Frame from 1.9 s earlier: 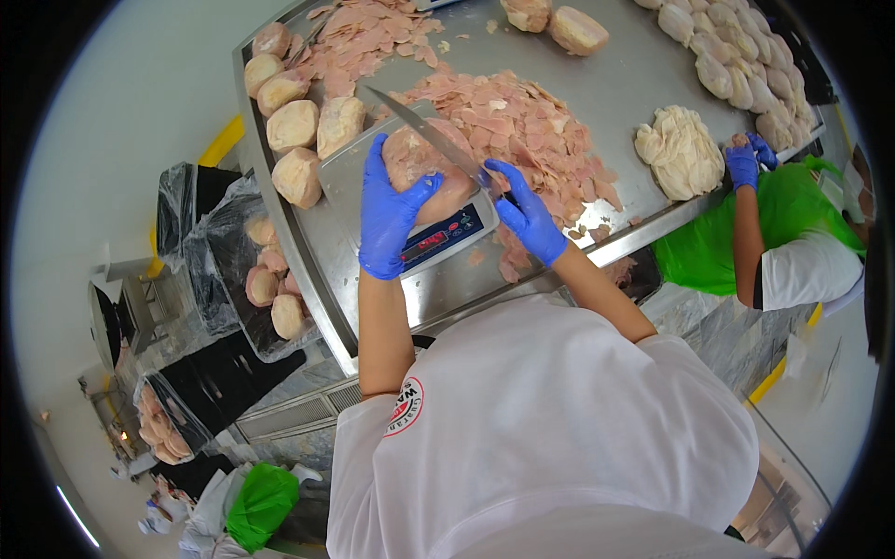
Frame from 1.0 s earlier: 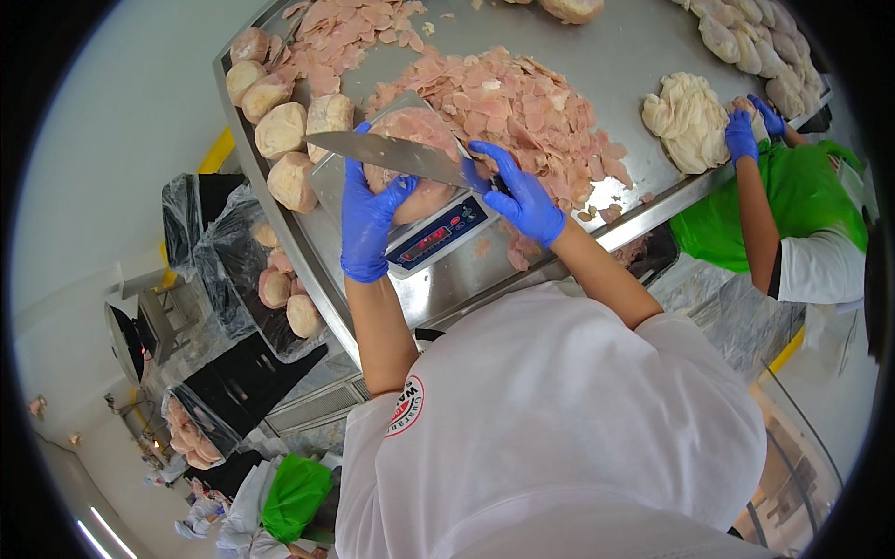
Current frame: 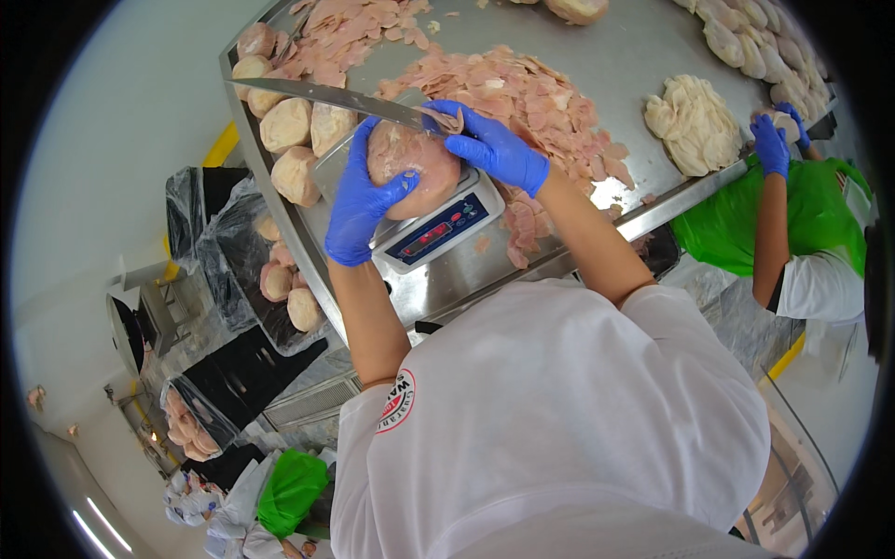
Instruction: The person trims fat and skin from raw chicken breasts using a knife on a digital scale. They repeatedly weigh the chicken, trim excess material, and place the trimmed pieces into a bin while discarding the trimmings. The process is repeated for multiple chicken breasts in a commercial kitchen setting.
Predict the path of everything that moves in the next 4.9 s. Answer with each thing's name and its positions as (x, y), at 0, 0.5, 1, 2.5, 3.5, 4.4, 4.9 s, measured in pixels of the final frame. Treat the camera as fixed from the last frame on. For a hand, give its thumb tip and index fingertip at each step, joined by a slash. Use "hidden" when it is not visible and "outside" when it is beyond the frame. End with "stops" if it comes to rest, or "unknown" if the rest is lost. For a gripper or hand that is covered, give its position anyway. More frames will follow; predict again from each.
large knife with black handle: (375, 106) (379, 98) (527, 83) (542, 115) stops
round pink chicken breast: (415, 166) (411, 166) (419, 163) (255, 291) hidden hidden hidden
oval chicken breast with yellowish skin: (578, 8) (578, 8) (578, 8) (578, 8) (572, 6) (625, 101) (419, 160)
thin pink chicken slice: (443, 120) (459, 110) hidden hidden hidden hidden hidden
left hand: (416, 177)/(374, 122) (416, 185)/(386, 115) (373, 164)/(316, 119) (249, 311)/(258, 282) (284, 300)/(268, 296) (630, 121)/(600, 89) (389, 156)/(369, 142)
right hand: (446, 146)/(429, 108) (438, 127)/(420, 110) (536, 119)/(561, 95) (420, 205)/(407, 166) outside (643, 101)/(654, 85) (475, 190)/(466, 124)

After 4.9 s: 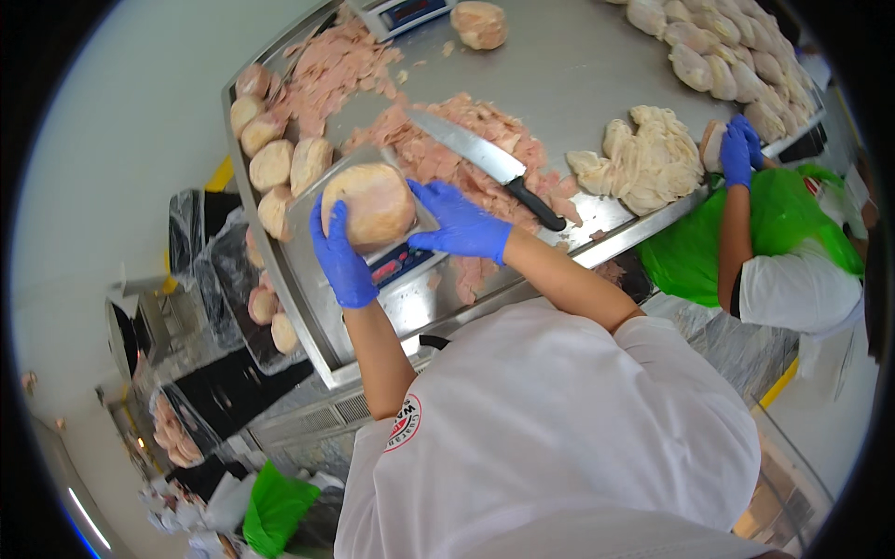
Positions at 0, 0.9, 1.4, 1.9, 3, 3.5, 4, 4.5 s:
large knife with black handle: (492, 162) (520, 148) (538, 155) (560, 165) stops
oval chicken breast with yellowish skin: (369, 204) (356, 217) (356, 217) (366, 205) (235, 305) hidden hidden hidden
plump chicken breast with pale fatty skin: (480, 25) (480, 25) (480, 25) (480, 25) (480, 25) (480, 25) (489, 33) (444, 90)
left hand: (339, 202)/(328, 188) (516, 220)/(448, 194) (513, 195)/(491, 157) (359, 206)/(333, 180) (240, 325)/(240, 307) (290, 302)/(285, 290) (321, 264)/(319, 252) (467, 170)/(424, 145)
right hand: (417, 231)/(412, 172) (552, 207)/(562, 176) (550, 206)/(564, 173) (599, 125)/(638, 92) (335, 229)/(322, 198) (450, 67)/(473, 30) (461, 25)/(480, 14) (445, 66)/(424, 65)

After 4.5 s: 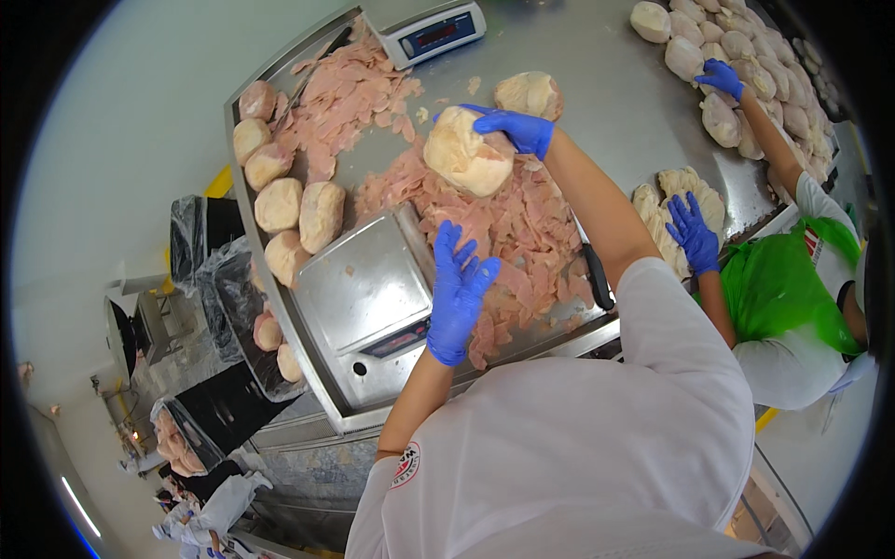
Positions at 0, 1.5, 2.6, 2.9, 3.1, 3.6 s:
large knife with black handle: (586, 249) (586, 249) (578, 204) (579, 206) (580, 206) (582, 246)
plump chicken breast with pale fatty skin: (468, 151) (338, 322) (338, 322) (338, 322) (336, 318) (331, 302)
left hand: (493, 265)/(447, 223) (263, 361)/(257, 329) (507, 358)/(509, 335) (387, 363)/(347, 357) (376, 328)/(306, 323) (346, 318)/(294, 300)
right hand: (472, 125)/(446, 115) (558, 239)/(577, 203) (571, 253)/(585, 211) (580, 252)/(597, 209) (587, 250)/(601, 212) (570, 257)/(587, 218)

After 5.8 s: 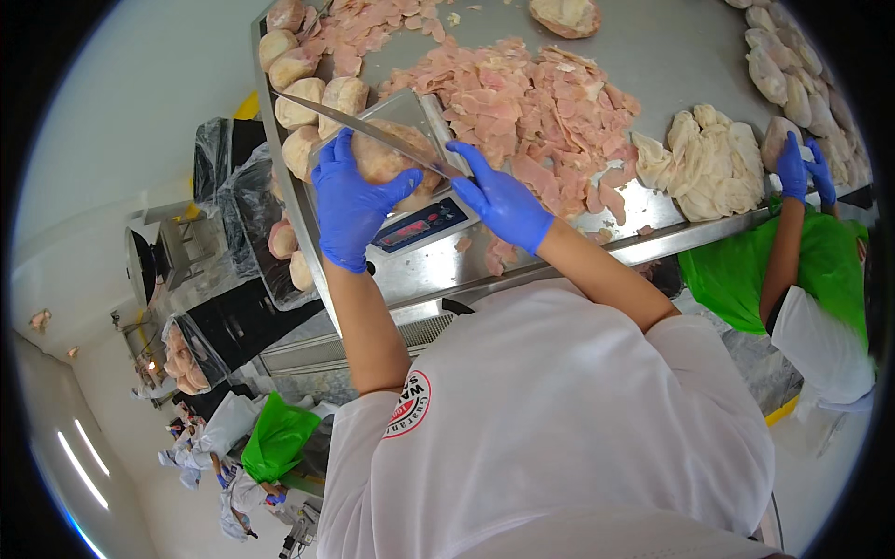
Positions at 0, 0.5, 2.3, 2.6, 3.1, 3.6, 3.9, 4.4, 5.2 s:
large knife with black handle: (406, 147) (403, 164) (359, 149) (371, 115) (398, 146) (360, 135) (412, 174) (380, 185) (428, 168)
plump chicken breast with pale fatty skin: (394, 164) (387, 172) (394, 171) (392, 168) (405, 170) (382, 163) (381, 152) (381, 151) (405, 144)
left hand: (415, 178)/(348, 133) (407, 189)/(333, 150) (386, 164)/(352, 127) (389, 167)/(355, 125) (403, 170)/(367, 134) (376, 164)/(324, 133) (384, 168)/(340, 122) (383, 172)/(349, 122) (422, 159)/(342, 131)
right hand: (455, 183)/(454, 145) (458, 194)/(465, 151) (431, 163)/(431, 111) (432, 137)/(431, 94) (459, 162)/(456, 110) (416, 167)/(412, 114) (468, 189)/(459, 127) (430, 186)/(402, 119) (496, 181)/(487, 108)

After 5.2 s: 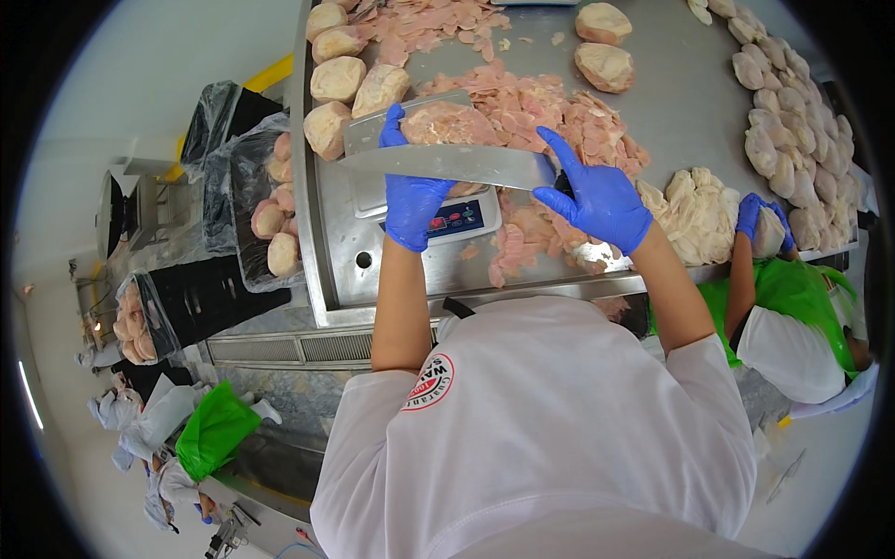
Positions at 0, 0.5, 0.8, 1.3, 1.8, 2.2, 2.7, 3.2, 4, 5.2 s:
large knife with black handle: (475, 165) (420, 134) (444, 147) (394, 139) (398, 83) (533, 86) (464, 89) (477, 89) (497, 115) (396, 148)
plump chicken breast with pale fatty skin: (449, 140) (434, 151) (439, 158) (427, 160) (429, 153) (418, 160) (418, 152) (413, 146) (422, 145) (438, 157)
left hand: (468, 157)/(401, 107) (456, 157)/(401, 110) (452, 165)/(414, 103) (427, 168)/(408, 110) (435, 167)/(396, 103) (337, 167)/(324, 149) (410, 178)/(384, 142) (394, 184)/(379, 147) (414, 135)/(380, 104) (432, 168)/(415, 106)
right hand: (537, 191)/(543, 126) (454, 162)/(463, 101) (494, 163)/(485, 104) (438, 150)/(412, 102) (422, 104)/(417, 58) (518, 122)/(534, 93) (458, 131)/(466, 86) (469, 137)/(473, 73) (527, 171)/(546, 117) (444, 163)/(436, 106)

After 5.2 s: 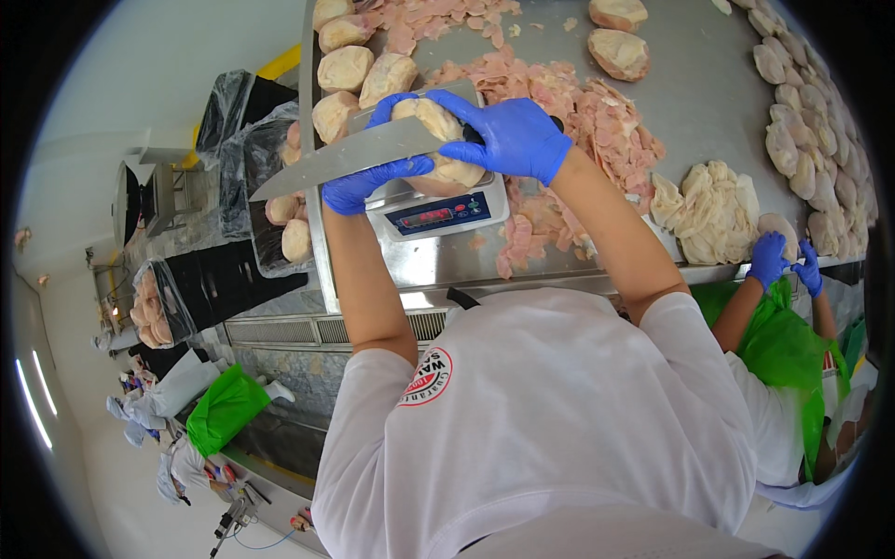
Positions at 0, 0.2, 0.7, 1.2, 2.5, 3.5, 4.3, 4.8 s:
large knife with black handle: (396, 141) (383, 127) (407, 134) (430, 148) (420, 144) (535, 118) (463, 168) (396, 142)
plump chicken breast with pale fatty skin: (438, 150) (426, 148) (441, 156) (431, 154) (429, 156) (427, 153) (443, 133) (445, 123)
strip of pale chicken skin and fat: hidden hidden (448, 129) (456, 144) (486, 174) hidden hidden hidden
left hand: (432, 162)/(415, 98) (427, 150)/(409, 91) (442, 160)/(427, 98) (446, 154)/(420, 100) (460, 167)/(418, 111) (368, 179)/(319, 115) (451, 165)/(412, 92) (465, 177)/(417, 96)
right hand: (445, 156)/(437, 97) (437, 161)/(446, 101) (472, 155)/(470, 101) (490, 179)/(494, 120) (485, 177)/(472, 122) (532, 146)/(543, 119) (497, 200)/(520, 153) (445, 171)/(464, 111)

